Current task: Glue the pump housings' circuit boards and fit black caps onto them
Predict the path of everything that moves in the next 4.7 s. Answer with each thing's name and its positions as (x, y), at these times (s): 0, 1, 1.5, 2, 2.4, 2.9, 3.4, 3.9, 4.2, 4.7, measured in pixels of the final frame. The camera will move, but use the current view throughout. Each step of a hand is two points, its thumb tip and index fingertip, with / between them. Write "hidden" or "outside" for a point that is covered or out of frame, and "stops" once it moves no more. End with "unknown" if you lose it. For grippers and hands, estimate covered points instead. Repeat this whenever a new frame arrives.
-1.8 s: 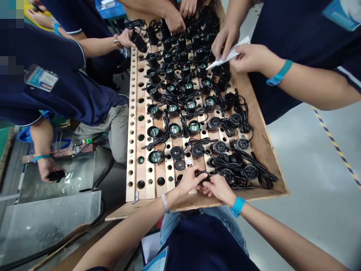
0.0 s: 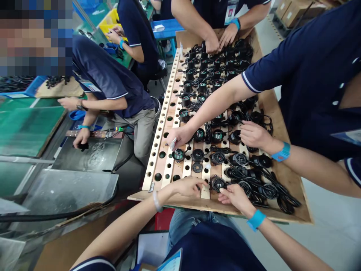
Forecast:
small white glue bottle: (206, 170) (206, 170) (206, 170) (206, 170) hidden hidden hidden hidden (228, 174) (229, 191)
round black cap: hidden (194, 189) (171, 214) (172, 192) (204, 198) (242, 197) (207, 206) (193, 196) hidden hidden
left hand: (197, 195)/(207, 186) (195, 194)/(201, 187) (155, 222)/(182, 207) (169, 191)/(179, 186) (205, 202)/(212, 187) (253, 204)/(251, 192) (215, 220)/(218, 202) (198, 205)/(201, 192) (200, 181)/(206, 173) (210, 187)/(215, 174)
right hand: (218, 190)/(221, 194) (223, 190)/(224, 197) (203, 186)/(199, 188) unknown

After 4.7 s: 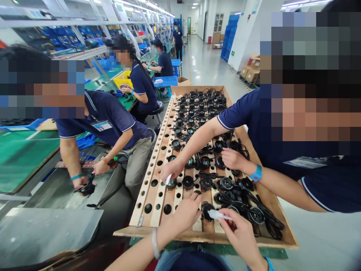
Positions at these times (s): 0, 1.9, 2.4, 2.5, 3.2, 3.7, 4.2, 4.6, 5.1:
small white glue bottle: (217, 215) hidden (207, 211) (204, 206) (190, 179) (198, 160) (196, 160) (196, 158) (198, 157)
right hand: (220, 218)/(217, 216) (199, 163)/(196, 164) (218, 158)/(216, 159) (211, 153)/(211, 153) (215, 145)/(216, 145) (232, 151)/(235, 150) (213, 154)/(214, 156) stops

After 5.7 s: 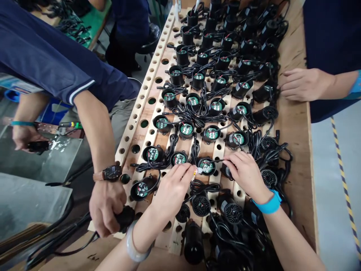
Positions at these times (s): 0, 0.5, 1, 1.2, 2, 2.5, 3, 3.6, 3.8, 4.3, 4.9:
left hand: (190, 177)/(197, 168) (191, 175)/(197, 168) (192, 175)/(197, 167) (193, 177)/(194, 167) (192, 180)/(195, 171) (196, 180)/(198, 170) (197, 180)/(199, 171) (196, 180)/(198, 172) (195, 180)/(197, 172) (190, 182)/(195, 173) (188, 181)/(195, 174)

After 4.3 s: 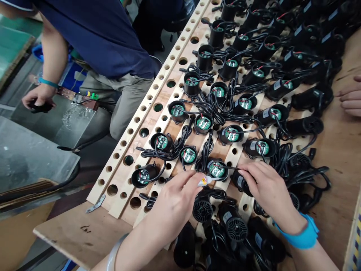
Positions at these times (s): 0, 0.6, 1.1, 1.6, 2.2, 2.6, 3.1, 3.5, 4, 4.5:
small white glue bottle: (205, 181) (205, 180) (204, 180) (201, 180) (172, 180) (189, 153) (224, 151) stops
left hand: (199, 186)/(206, 176) (196, 183)/(207, 177) (194, 186)/(206, 177) (191, 184)/(202, 176) (167, 189)/(180, 178) (194, 164)/(190, 150) (220, 153)/(228, 153) (218, 150)/(229, 149) (225, 236)/(229, 233) outside
right hand: (240, 172)/(239, 171) (240, 172)/(239, 171) (240, 172)/(239, 172) (241, 172)/(239, 171) (245, 179)/(241, 172) (270, 214)/(259, 201) (312, 266)/(289, 244) (280, 255)/(275, 245) (248, 255)/(253, 254) outside

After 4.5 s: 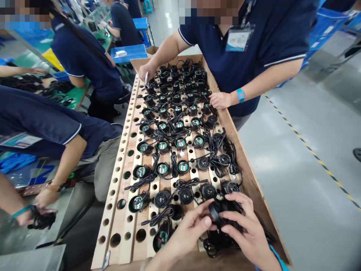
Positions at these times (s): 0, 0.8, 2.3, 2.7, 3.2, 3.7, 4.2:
round black cap: (216, 216) (176, 176) (178, 170) (181, 164) (183, 165) stops
left hand: (212, 218)/(214, 200) (182, 180)/(181, 166) (181, 174)/(179, 163) (181, 170)/(183, 162) (185, 170)/(182, 158) (187, 169)/(185, 158) (187, 170)/(185, 159)
right hand: (224, 223)/(220, 217) (194, 174)/(190, 170) (191, 163)/(191, 166) (191, 163)/(191, 167) (192, 163)/(192, 166) (193, 163)/(194, 167) (194, 165)/(195, 169)

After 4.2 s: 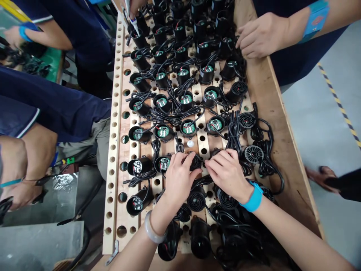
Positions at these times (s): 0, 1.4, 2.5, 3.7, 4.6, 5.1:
left hand: (197, 168)/(195, 153) (189, 155)/(190, 158) (190, 155)/(189, 158) (190, 155)/(190, 158) (194, 155)/(189, 157) (193, 154)/(190, 157)
right hand: (209, 164)/(209, 169) (194, 161)/(193, 170) (202, 165)/(201, 162) (199, 169)/(200, 159) (192, 163)/(192, 168) (193, 162)/(193, 168)

